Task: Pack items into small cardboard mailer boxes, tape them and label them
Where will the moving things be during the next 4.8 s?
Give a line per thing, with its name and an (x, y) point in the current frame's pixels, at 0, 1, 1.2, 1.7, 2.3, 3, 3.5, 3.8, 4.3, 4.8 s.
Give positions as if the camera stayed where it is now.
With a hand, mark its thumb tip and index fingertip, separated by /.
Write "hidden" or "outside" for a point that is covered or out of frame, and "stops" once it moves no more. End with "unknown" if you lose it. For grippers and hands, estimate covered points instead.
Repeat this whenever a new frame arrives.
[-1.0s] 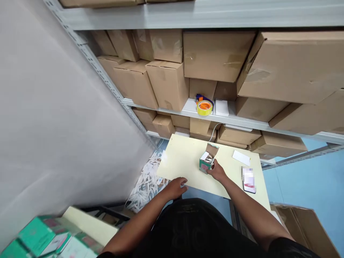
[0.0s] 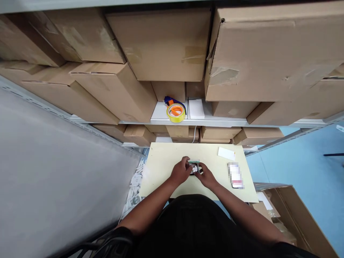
left hand: (191, 167)/(190, 159) (189, 178)/(192, 161) (189, 178)/(192, 161) (189, 179)/(192, 162) (192, 183)/(195, 164) (191, 178)/(194, 164) (190, 179)/(192, 168) (190, 180)/(191, 168) (188, 175)/(194, 168) (195, 174)/(193, 168)
right hand: (195, 172)/(196, 164) (193, 173)/(193, 166) (192, 173)/(193, 167) (192, 174)/(193, 167) (193, 177)/(195, 168) (195, 173)/(196, 167) (194, 174)/(195, 169) (193, 175)/(193, 169) (193, 172)/(193, 164) (196, 180)/(196, 160)

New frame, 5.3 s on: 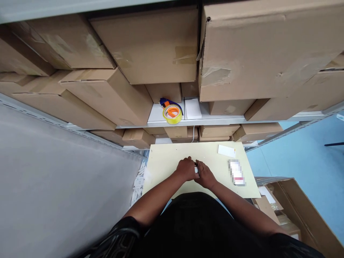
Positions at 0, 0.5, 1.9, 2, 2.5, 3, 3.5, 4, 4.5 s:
green and white product box: (196, 171) (194, 172) (197, 161) stops
white bottle: (196, 170) (193, 169) (186, 157) (184, 158) (188, 165) (187, 176) (168, 180) (167, 187) (174, 183)
left hand: (198, 176)/(195, 167) (193, 174)/(191, 166) (181, 155)/(178, 147) (183, 157)/(180, 150) (186, 161)/(185, 153) (186, 172)/(183, 161) (165, 175)/(168, 167) (162, 181)/(169, 171) (174, 186)/(175, 171)
right hand: (197, 176)/(196, 160) (193, 176)/(192, 162) (190, 167)/(190, 156) (188, 170)/(190, 158) (191, 179)/(189, 168) (196, 192)/(192, 177) (177, 197)/(175, 187) (172, 202)/(170, 192) (170, 205)/(184, 181)

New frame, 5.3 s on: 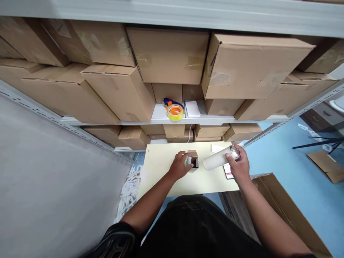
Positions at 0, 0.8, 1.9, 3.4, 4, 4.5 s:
green and white product box: (193, 162) (192, 162) (194, 162) (193, 162) (193, 164) (175, 161)
white bottle: (220, 158) (196, 159) hidden hidden hidden hidden
left hand: (192, 165)/(190, 154) (187, 165)/(187, 160) (191, 167)/(192, 156) (190, 167)/(193, 166) (191, 171)/(188, 161) (173, 169)/(171, 160)
right hand: (225, 154)/(234, 145) (193, 162)/(195, 152) (198, 168)/(198, 164) (197, 165)/(201, 167) (198, 170)/(198, 165) (178, 167)/(177, 160)

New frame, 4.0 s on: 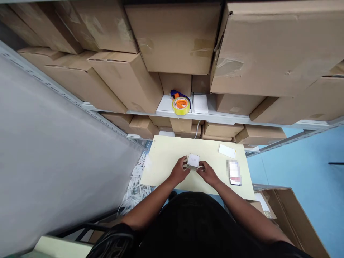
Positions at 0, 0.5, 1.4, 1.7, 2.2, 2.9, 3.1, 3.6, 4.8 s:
green and white product box: (193, 162) (176, 156) (161, 140) stops
left hand: (189, 170)/(189, 159) (173, 163)/(173, 155) (154, 155)/(154, 151) (163, 176)/(165, 175) (181, 172)/(182, 170) (181, 180)/(182, 178) (182, 182)/(183, 180) (185, 187)/(186, 184) (111, 245)/(115, 236)
right hand: (197, 170)/(198, 165) (179, 163)/(178, 155) (169, 158)/(172, 154) (201, 166)/(200, 164) (231, 175)/(234, 175) (237, 179)/(238, 176) (239, 183)/(239, 179) (218, 188)/(216, 185) (152, 194)/(154, 190)

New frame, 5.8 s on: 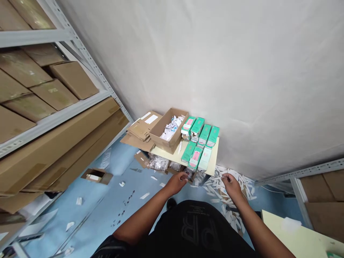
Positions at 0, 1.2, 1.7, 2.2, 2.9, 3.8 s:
left hand: (188, 180)/(189, 176) (267, 225)/(266, 224) (263, 205)/(262, 205) (274, 220)/(273, 221) (275, 231)/(274, 231) (206, 189)/(208, 186)
right hand: (223, 177)/(223, 176) outside unknown

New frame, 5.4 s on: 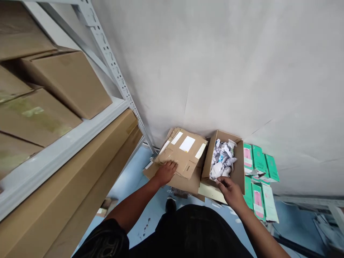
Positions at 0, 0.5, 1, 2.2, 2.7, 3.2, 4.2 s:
cardboard mailer box with white labels: (183, 152) (185, 154) (194, 147) outside outside outside outside
left hand: (174, 172)/(179, 166) (181, 176)/(183, 175) (159, 145)/(161, 141) outside outside outside outside
right hand: (217, 182)/(217, 182) (217, 189)/(217, 187) (227, 195)/(228, 188) outside outside outside outside

